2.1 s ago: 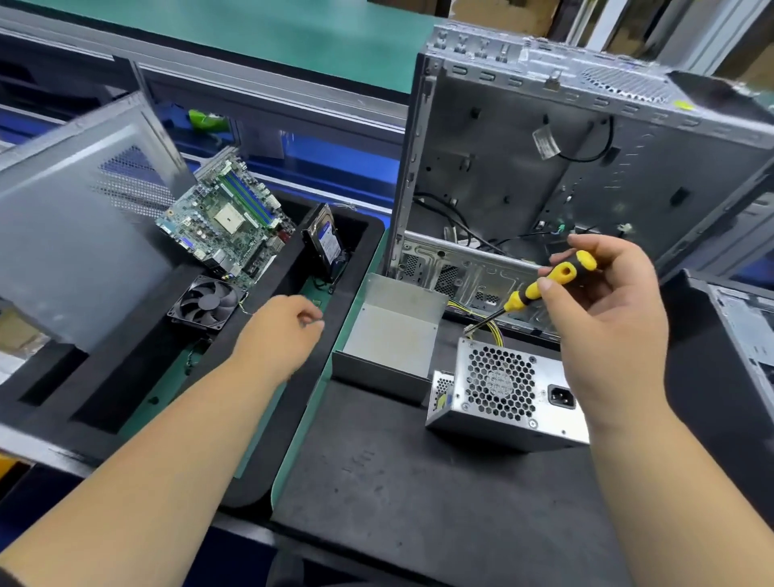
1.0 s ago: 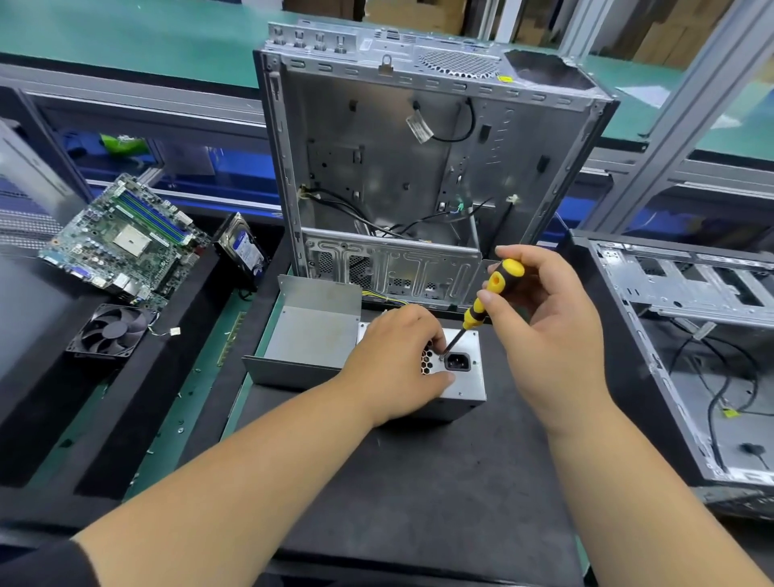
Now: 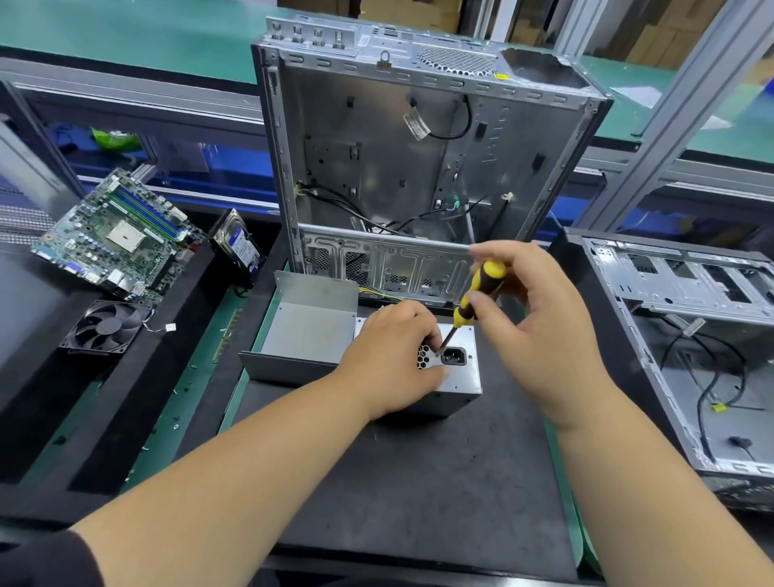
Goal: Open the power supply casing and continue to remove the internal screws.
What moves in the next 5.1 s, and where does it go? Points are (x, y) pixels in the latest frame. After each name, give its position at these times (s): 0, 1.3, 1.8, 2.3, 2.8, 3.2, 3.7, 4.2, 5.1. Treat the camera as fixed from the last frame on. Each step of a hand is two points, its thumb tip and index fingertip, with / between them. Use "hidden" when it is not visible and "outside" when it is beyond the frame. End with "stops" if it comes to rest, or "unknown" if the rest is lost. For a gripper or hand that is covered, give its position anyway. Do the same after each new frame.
silver power supply unit: (433, 369) (412, 365) stops
left hand: (448, 368)/(437, 350) (446, 342)/(426, 343) (451, 336)/(435, 348) (453, 335)/(437, 350) (452, 333)/(436, 348) (449, 335)/(440, 348) stops
right hand: (471, 295)/(468, 257) (467, 300)/(473, 258) (468, 284)/(470, 246) (459, 281)/(462, 246) (459, 284)/(475, 265) (478, 292)/(471, 263) (474, 289)/(471, 253) (462, 265)/(474, 247) (461, 282)/(462, 239)

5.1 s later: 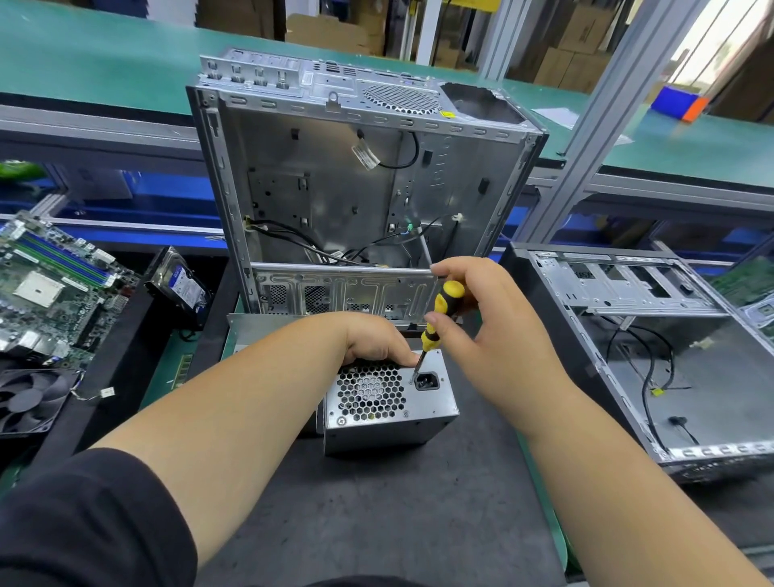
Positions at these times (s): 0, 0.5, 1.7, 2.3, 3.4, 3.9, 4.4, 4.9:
right hand: (433, 317)/(431, 276) (436, 311)/(430, 290) (415, 315)/(436, 303) (423, 312)/(447, 289) (418, 319)/(435, 290) (435, 319)/(448, 289) (443, 316)/(448, 287) (423, 312)/(440, 294)

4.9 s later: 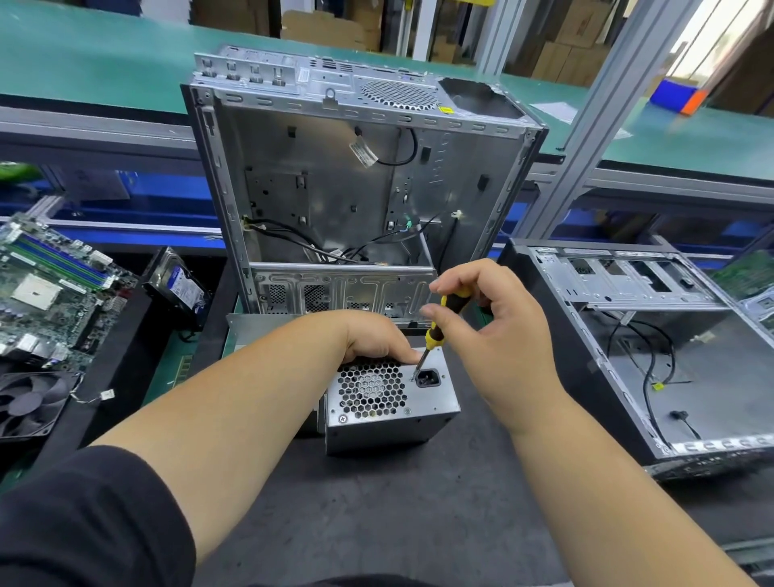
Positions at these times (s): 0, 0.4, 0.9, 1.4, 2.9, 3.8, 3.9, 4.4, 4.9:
yellow and black screwdriver: (437, 332) (435, 326) (443, 340) (445, 338) (447, 328) (466, 328) (468, 330) (455, 309) (262, 306)
left hand: (419, 361)/(410, 374) (417, 355)/(398, 362) (407, 349)/(414, 337) (399, 362)/(401, 359) (422, 358)/(406, 371) (403, 381)/(422, 368) (417, 390)/(425, 369) (375, 343)/(380, 343) (141, 383)/(158, 387)
right hand: (424, 310)/(441, 291) (424, 314)/(446, 280) (437, 328)/(448, 297) (439, 329)/(437, 292) (451, 327)/(445, 274) (471, 324)/(475, 266) (473, 324)/(477, 266) (455, 301)/(472, 267) (281, 283)/(281, 296)

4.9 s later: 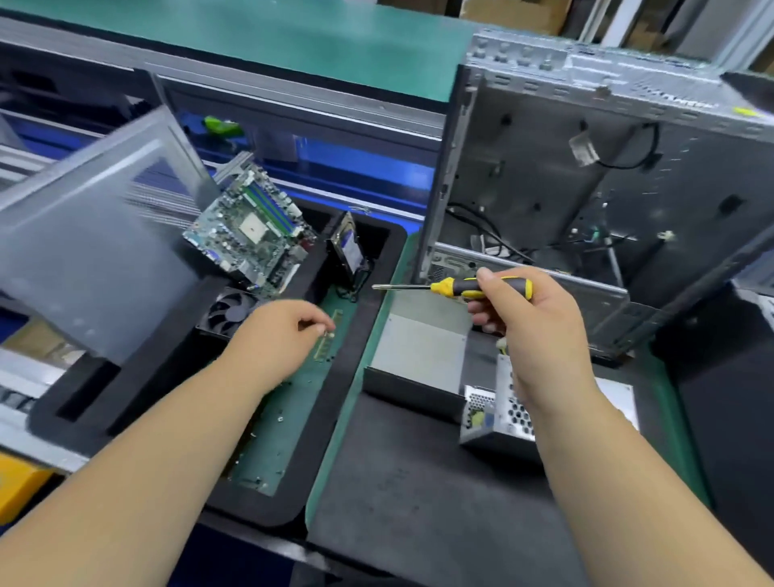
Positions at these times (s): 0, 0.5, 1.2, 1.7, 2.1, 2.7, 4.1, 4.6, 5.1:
yellow and black screwdriver: (457, 287) (414, 268) (616, 334) (669, 367) (665, 361) (639, 363) (620, 342) (616, 328) (617, 324)
silver power supply unit: (532, 418) (532, 418) (530, 407) (518, 410) (528, 414) (534, 418) (528, 413) stops
left hand: (321, 325)/(336, 332) (275, 357)/(284, 360) (501, 349)/(494, 353) (495, 348)/(499, 357) (546, 360)/(553, 338) (574, 388)/(555, 370) (567, 383)/(546, 361) (568, 381)/(545, 357) (568, 378)/(543, 354)
right hand: (484, 269)/(476, 281) (436, 257)/(434, 264) (662, 310)/(654, 334) (687, 338)/(691, 370) (682, 332)/(685, 360) (652, 339)/(657, 357) (608, 316)/(642, 285) (633, 311)/(621, 289) (624, 300)/(650, 276)

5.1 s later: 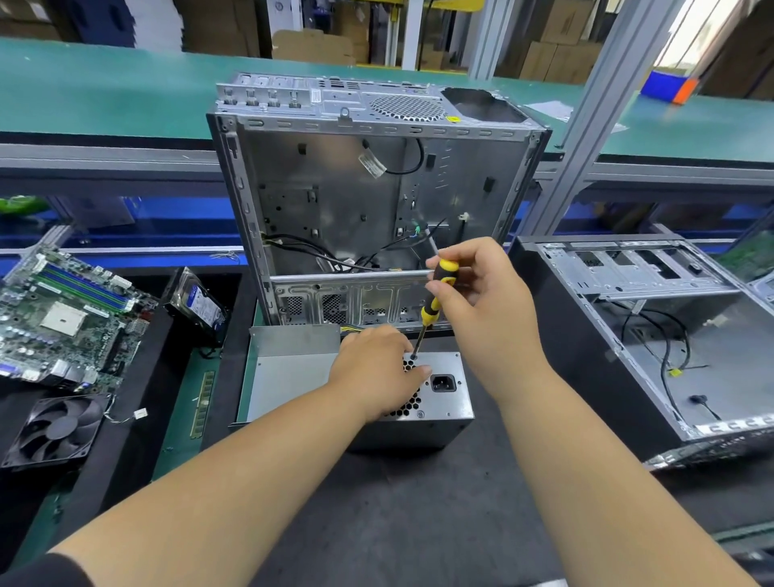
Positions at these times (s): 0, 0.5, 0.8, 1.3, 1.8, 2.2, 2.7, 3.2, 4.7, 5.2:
yellow and black screwdriver: (433, 307) (434, 309) (437, 309) (432, 308) (434, 308) (436, 306) (437, 305) (443, 305) (293, 330) (193, 374)
silver power supply unit: (415, 399) (415, 400) (414, 400) (415, 401) (415, 402) (416, 401) (414, 400) (414, 400) (448, 376) (448, 376)
left hand: (430, 361)/(409, 346) (431, 362)/(410, 347) (430, 361)/(411, 344) (429, 361)/(409, 343) (430, 361)/(410, 345) (428, 359)/(408, 342) (430, 358)/(410, 342) (423, 354)/(421, 352) (140, 474)/(143, 473) (89, 498)/(95, 499)
right hand: (434, 285)/(440, 262) (424, 288)/(439, 266) (447, 290)/(435, 267) (440, 291)/(442, 260) (428, 287)/(446, 261) (417, 288)/(448, 264) (438, 295)/(448, 251) (449, 294)/(453, 256) (313, 309)/(325, 304) (211, 351)/(209, 342)

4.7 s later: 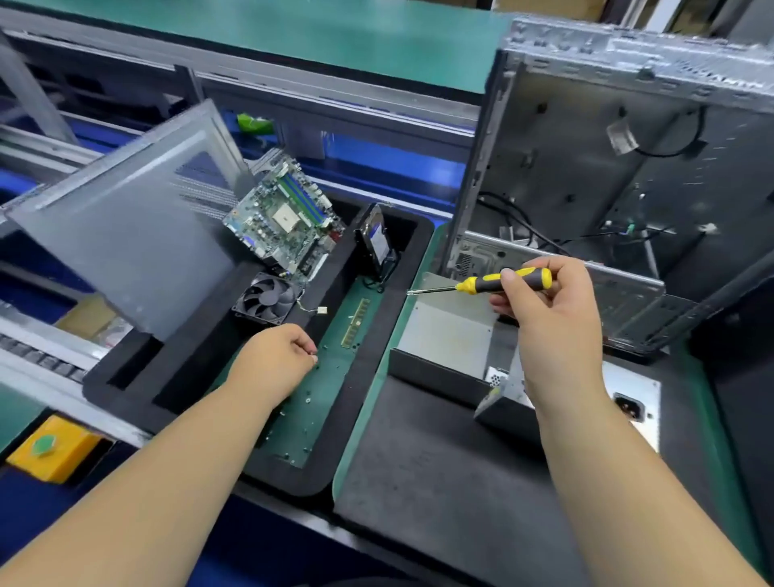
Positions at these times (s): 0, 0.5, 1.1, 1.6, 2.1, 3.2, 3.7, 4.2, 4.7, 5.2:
yellow and black screwdriver: (481, 284) (393, 291) (547, 375) (669, 434) (691, 441) (675, 439) (672, 426) (661, 422) (659, 414) (648, 406)
silver power supply unit: (611, 405) (611, 405) (611, 405) (611, 405) (554, 394) stops
left hand: (308, 358)/(311, 358) (273, 359)/(277, 361) (405, 381)/(417, 366) (513, 432)/(522, 399) (570, 436)/(579, 412) (584, 439)/(591, 429) (581, 445)/(589, 433) stops
right hand: (509, 271)/(524, 270) (414, 277)/(417, 268) (584, 369)/(579, 367) (691, 415)/(699, 426) (710, 422)/(724, 432) (684, 423)/(701, 417) (671, 396)/(697, 385) (666, 392)/(679, 361) (693, 412)/(679, 360) (673, 397)/(669, 352)

